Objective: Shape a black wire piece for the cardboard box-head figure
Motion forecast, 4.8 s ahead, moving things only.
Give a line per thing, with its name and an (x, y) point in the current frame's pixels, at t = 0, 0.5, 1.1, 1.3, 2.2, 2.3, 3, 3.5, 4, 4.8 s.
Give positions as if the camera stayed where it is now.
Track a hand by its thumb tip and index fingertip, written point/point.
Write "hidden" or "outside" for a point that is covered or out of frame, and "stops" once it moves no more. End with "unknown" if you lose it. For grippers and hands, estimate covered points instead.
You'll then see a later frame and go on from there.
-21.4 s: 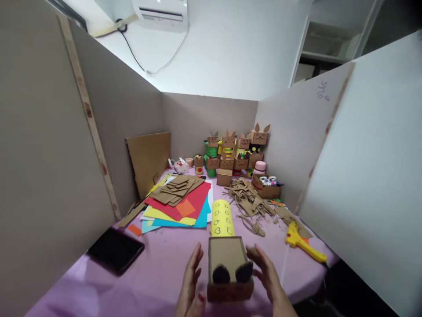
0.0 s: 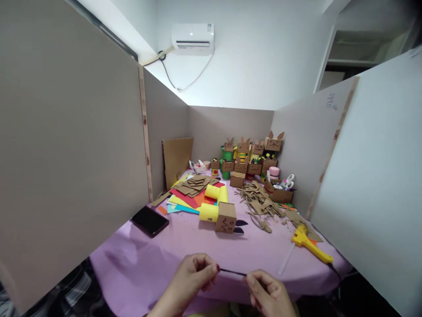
black wire piece: (232, 272) (233, 266) (242, 274) (242, 273) (236, 291) (233, 288) (233, 279) (237, 283) (244, 286) (229, 274)
left hand: (222, 265)/(214, 276) (218, 260)/(215, 270) (243, 280)/(238, 289) (246, 282)/(239, 296) (240, 294)/(228, 308) (233, 294)/(231, 306) (215, 273)/(220, 267) (232, 289)/(236, 305) (244, 298)/(240, 316) (231, 276)/(233, 279)
right hand: (246, 273)/(245, 290) (249, 261)/(251, 277) (245, 257)/(245, 261) (249, 251)/(247, 252) unknown

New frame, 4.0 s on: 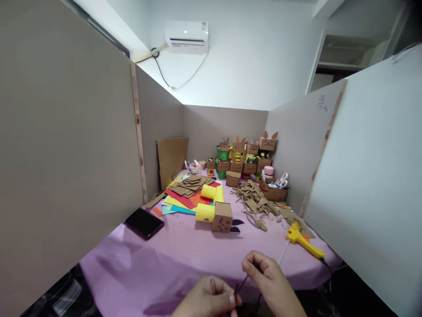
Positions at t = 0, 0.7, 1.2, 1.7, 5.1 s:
black wire piece: (241, 285) (226, 274) (224, 282) (223, 290) (222, 286)
left hand: (241, 297)/(238, 316) (228, 276)/(230, 279) (227, 269)/(226, 281) (226, 272)/(220, 284) (224, 271)/(215, 280)

